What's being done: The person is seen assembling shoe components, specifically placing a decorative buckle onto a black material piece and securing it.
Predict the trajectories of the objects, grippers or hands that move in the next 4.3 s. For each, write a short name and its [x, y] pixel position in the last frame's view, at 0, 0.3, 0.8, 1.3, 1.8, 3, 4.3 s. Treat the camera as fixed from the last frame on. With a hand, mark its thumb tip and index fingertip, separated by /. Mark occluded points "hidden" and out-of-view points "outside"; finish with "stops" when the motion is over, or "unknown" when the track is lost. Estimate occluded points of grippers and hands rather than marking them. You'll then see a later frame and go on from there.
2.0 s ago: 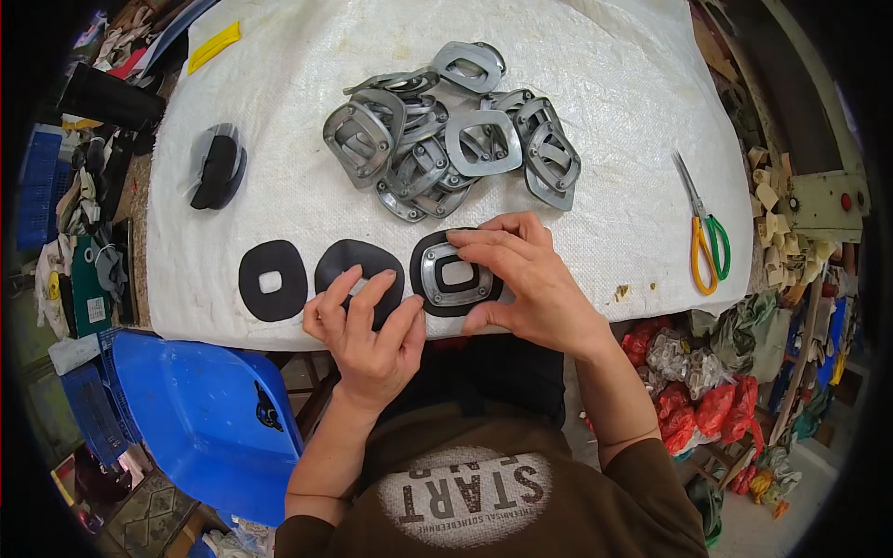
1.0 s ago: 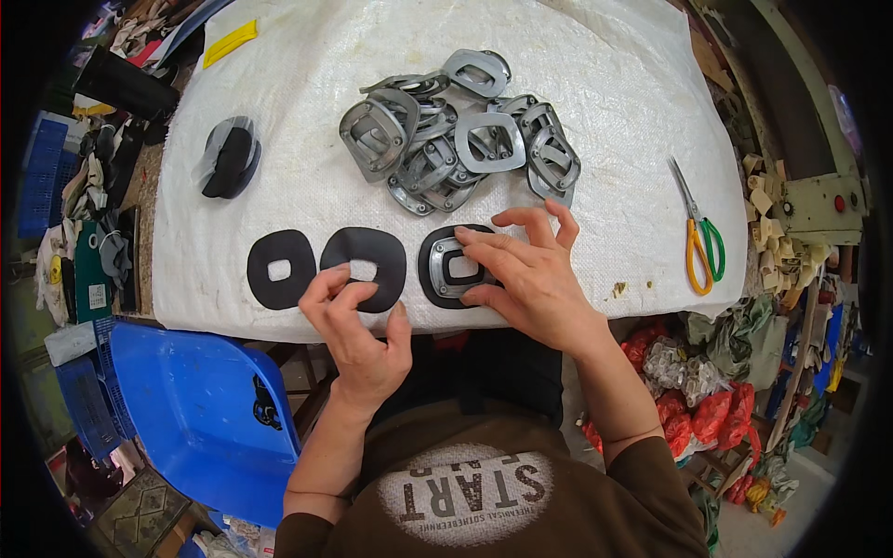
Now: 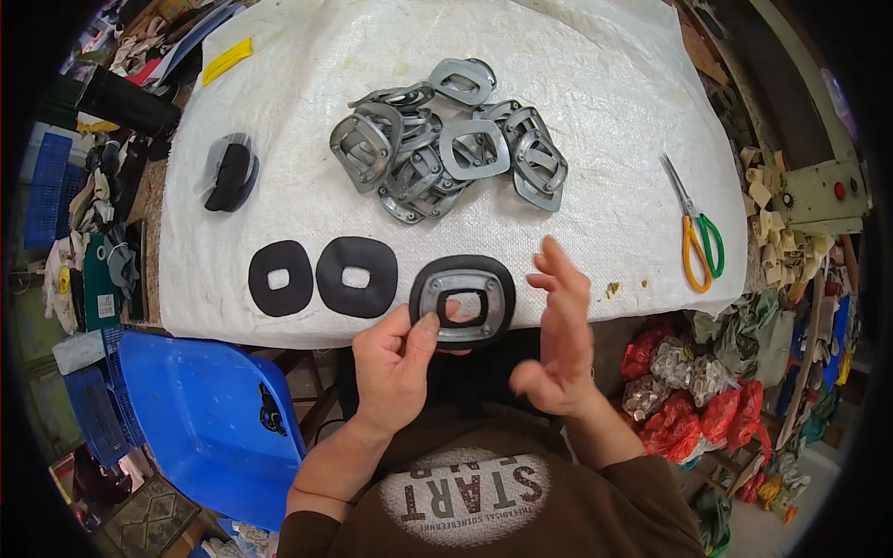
metal buckle with black fabric cover: [462, 303] [471, 322] [473, 322] [466, 330] [473, 334] [486, 356] [492, 347]
left hand: [432, 316]/[456, 307] [439, 331]/[458, 321] [440, 336]/[451, 309] [440, 323]/[461, 325] [447, 327]/[468, 327] [454, 339]/[474, 344] [463, 345]/[474, 336]
right hand: [501, 362]/[533, 289] [513, 303]/[512, 264] [507, 309]/[525, 268] [503, 323]/[517, 279] [515, 312]/[497, 279] [543, 310]/[485, 293] [506, 352]/[519, 308]

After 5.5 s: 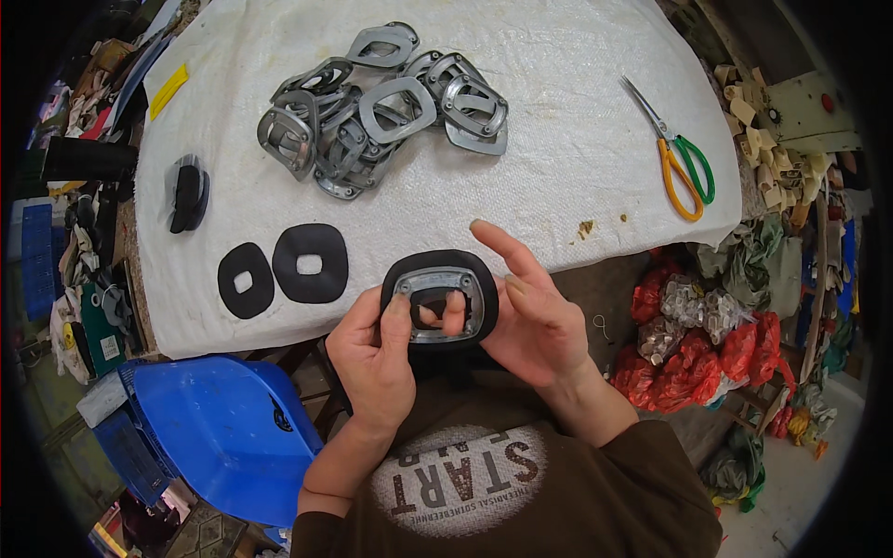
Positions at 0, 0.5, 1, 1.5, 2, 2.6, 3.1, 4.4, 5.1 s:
metal buckle with black fabric cover: [440, 301] [441, 305] [444, 303] [457, 310] [459, 311] [463, 310] [473, 311] [469, 302] [472, 302]
left hand: [399, 294]/[417, 298] [404, 297]/[420, 289] [407, 300]/[426, 294] [421, 313]/[431, 298] [428, 317]/[440, 308] [431, 316]/[443, 302] [446, 323]/[457, 313] [438, 316]/[451, 308] [445, 315]/[453, 311]
right hand: [519, 281]/[469, 235] [495, 296]/[481, 235] [514, 287]/[484, 234] [474, 308]/[481, 261] [474, 307]/[485, 255] [468, 312]/[483, 265] [477, 304]/[489, 263] [484, 291]/[490, 242] [478, 313]/[471, 295]

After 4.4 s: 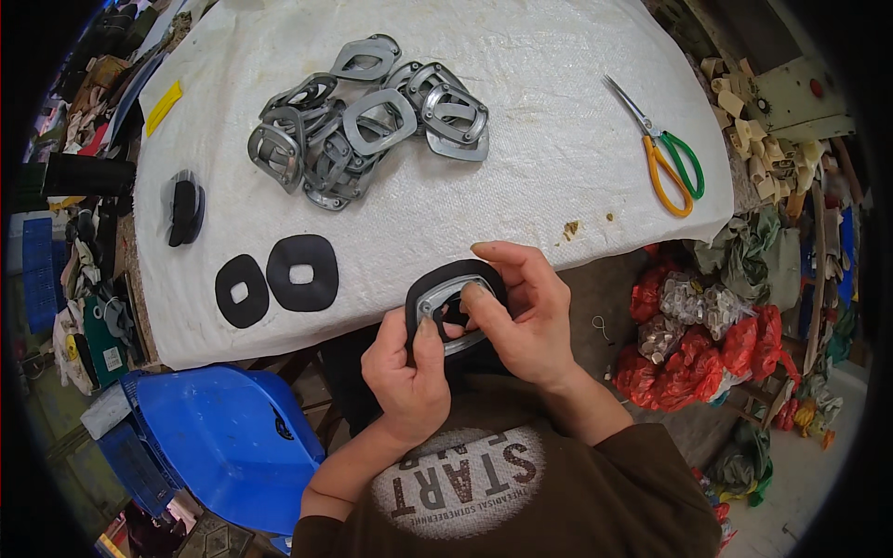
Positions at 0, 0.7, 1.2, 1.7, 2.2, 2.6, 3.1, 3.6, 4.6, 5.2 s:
metal buckle with black fabric cover: [455, 307] [458, 306] [458, 307] [461, 310] [456, 305] [435, 307] [416, 297] [416, 302] [411, 303] [457, 315]
scissors with orange and green handles: [654, 139] [654, 139] [654, 139] [654, 139] [654, 139] [657, 140] [585, 239] [496, 355] [611, 197] [634, 154]
left hand: [425, 321]/[438, 313] [432, 320]/[440, 316] [436, 319]/[447, 310] [433, 317]/[448, 311] [423, 306]/[441, 301] [407, 308]/[419, 303] [389, 308]/[390, 295] [388, 311]/[386, 302] [377, 303]/[387, 292] [430, 315]/[438, 311]
right hand: [468, 295]/[473, 248] [465, 318]/[455, 300] [465, 298]/[467, 296] [471, 301]/[473, 246] [475, 291]/[477, 241] [679, 185]/[677, 152] [585, 265]/[603, 202] [507, 410]/[498, 327] [602, 237]/[623, 193] [464, 318]/[447, 264]

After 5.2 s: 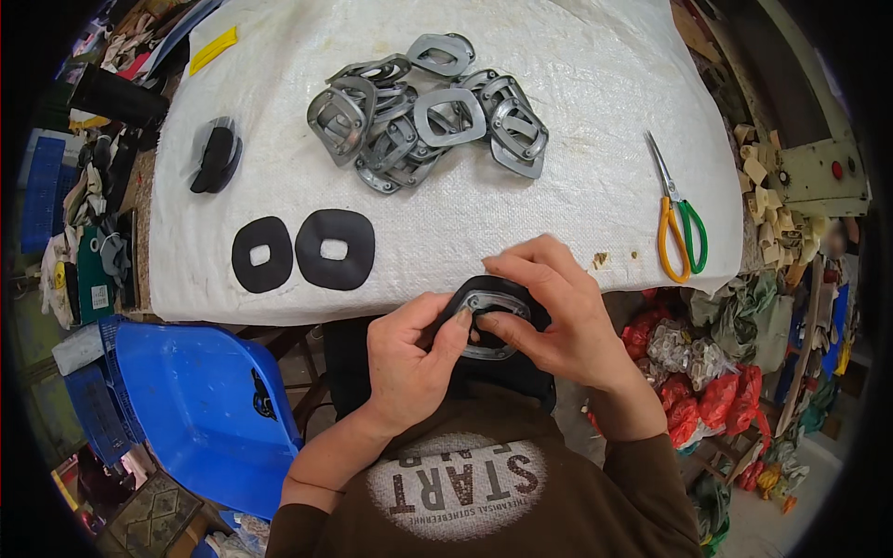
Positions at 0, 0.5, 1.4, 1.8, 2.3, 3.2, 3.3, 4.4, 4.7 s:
left hand: [461, 314]/[467, 312] [461, 311]/[468, 314] [471, 306]/[480, 270] [470, 322]/[483, 274] [448, 316]/[471, 266] [469, 310]/[473, 314] [470, 310]/[473, 314] [459, 303]/[460, 309] [461, 300]/[460, 306]
right hand: [494, 322]/[492, 268] [489, 309]/[491, 266] [508, 300]/[524, 254] [506, 301]/[528, 249] [499, 308]/[520, 237] [547, 313]/[522, 251] [546, 312]/[522, 250] [486, 372]/[471, 341] [493, 365]/[477, 340]

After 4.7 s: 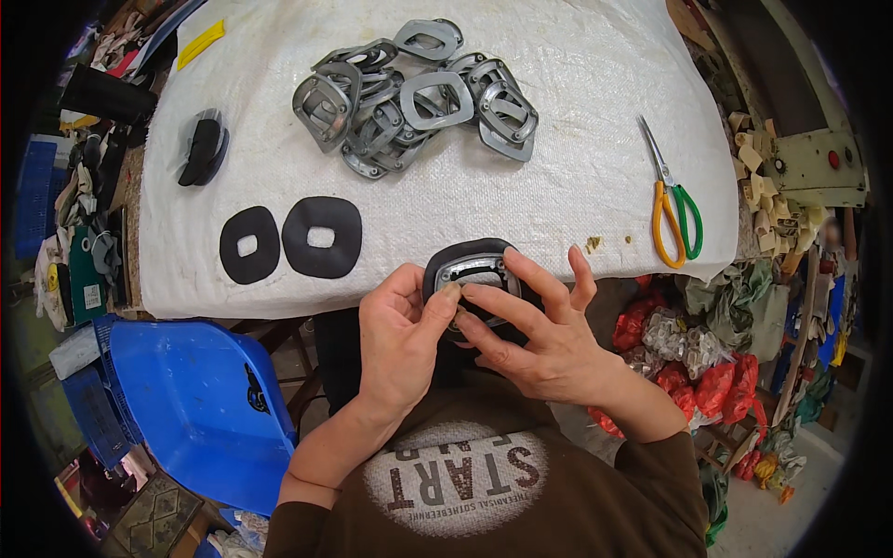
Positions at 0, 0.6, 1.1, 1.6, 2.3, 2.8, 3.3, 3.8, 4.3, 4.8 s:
metal buckle with black fabric cover: [476, 289] [467, 283] [473, 291] [460, 287] [454, 277] [458, 283] [460, 281] [463, 277] [474, 281] [471, 282]
left hand: [454, 286]/[452, 292] [444, 276]/[442, 287] [447, 280]/[447, 289] [435, 280]/[435, 287] [433, 281]/[425, 292] [441, 288]/[429, 301] [441, 282]/[435, 289] [439, 277]/[438, 285] [441, 295]/[448, 280] [447, 302]/[455, 294]
right hand: [488, 353]/[470, 328] [500, 359]/[490, 329] [508, 361]/[507, 358] [519, 351]/[516, 345] [501, 311]/[518, 249] [489, 302]/[493, 254] [495, 296]/[496, 249] [500, 286]/[504, 235] [507, 280]/[524, 233] [503, 284]/[525, 231]

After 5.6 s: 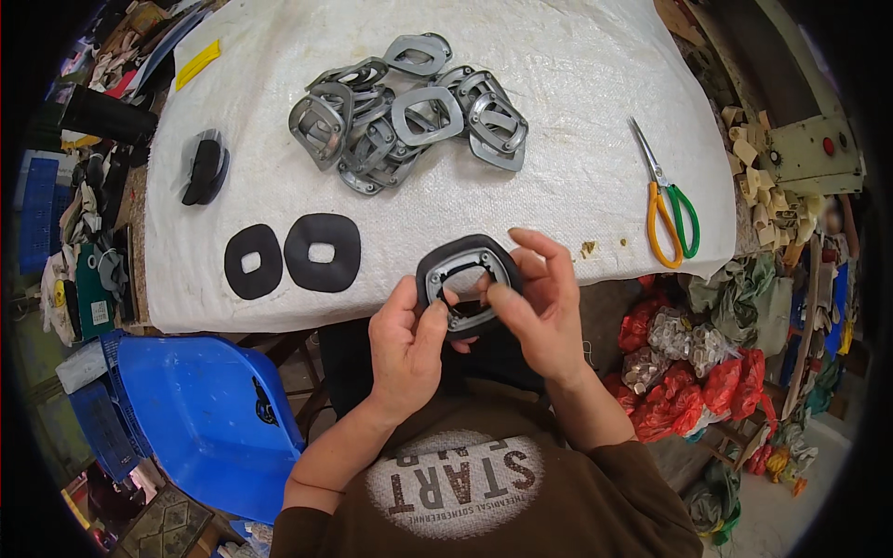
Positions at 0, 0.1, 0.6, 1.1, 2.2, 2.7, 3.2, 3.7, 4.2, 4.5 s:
metal buckle with black fabric cover: [469, 286] [473, 290] [475, 303] [462, 297] [447, 299] [447, 310] [449, 316] [451, 305] [459, 314] [448, 304]
left hand: [440, 302]/[453, 299] [444, 305]/[456, 302] [454, 299]/[455, 298] [438, 282]/[448, 287] [427, 299]/[428, 281] [427, 300]/[434, 281] [437, 301]/[444, 292] [431, 296]/[428, 280] [437, 308]/[436, 302] [429, 301]/[427, 295]
right hand: [488, 298]/[506, 238] [493, 288]/[511, 233] [478, 296]/[497, 246] [503, 272]/[502, 231] [489, 291]/[493, 293] [493, 296]/[491, 295] [500, 317]/[482, 299] [493, 291]/[489, 286] [503, 297]/[493, 297] [510, 284]/[494, 272]

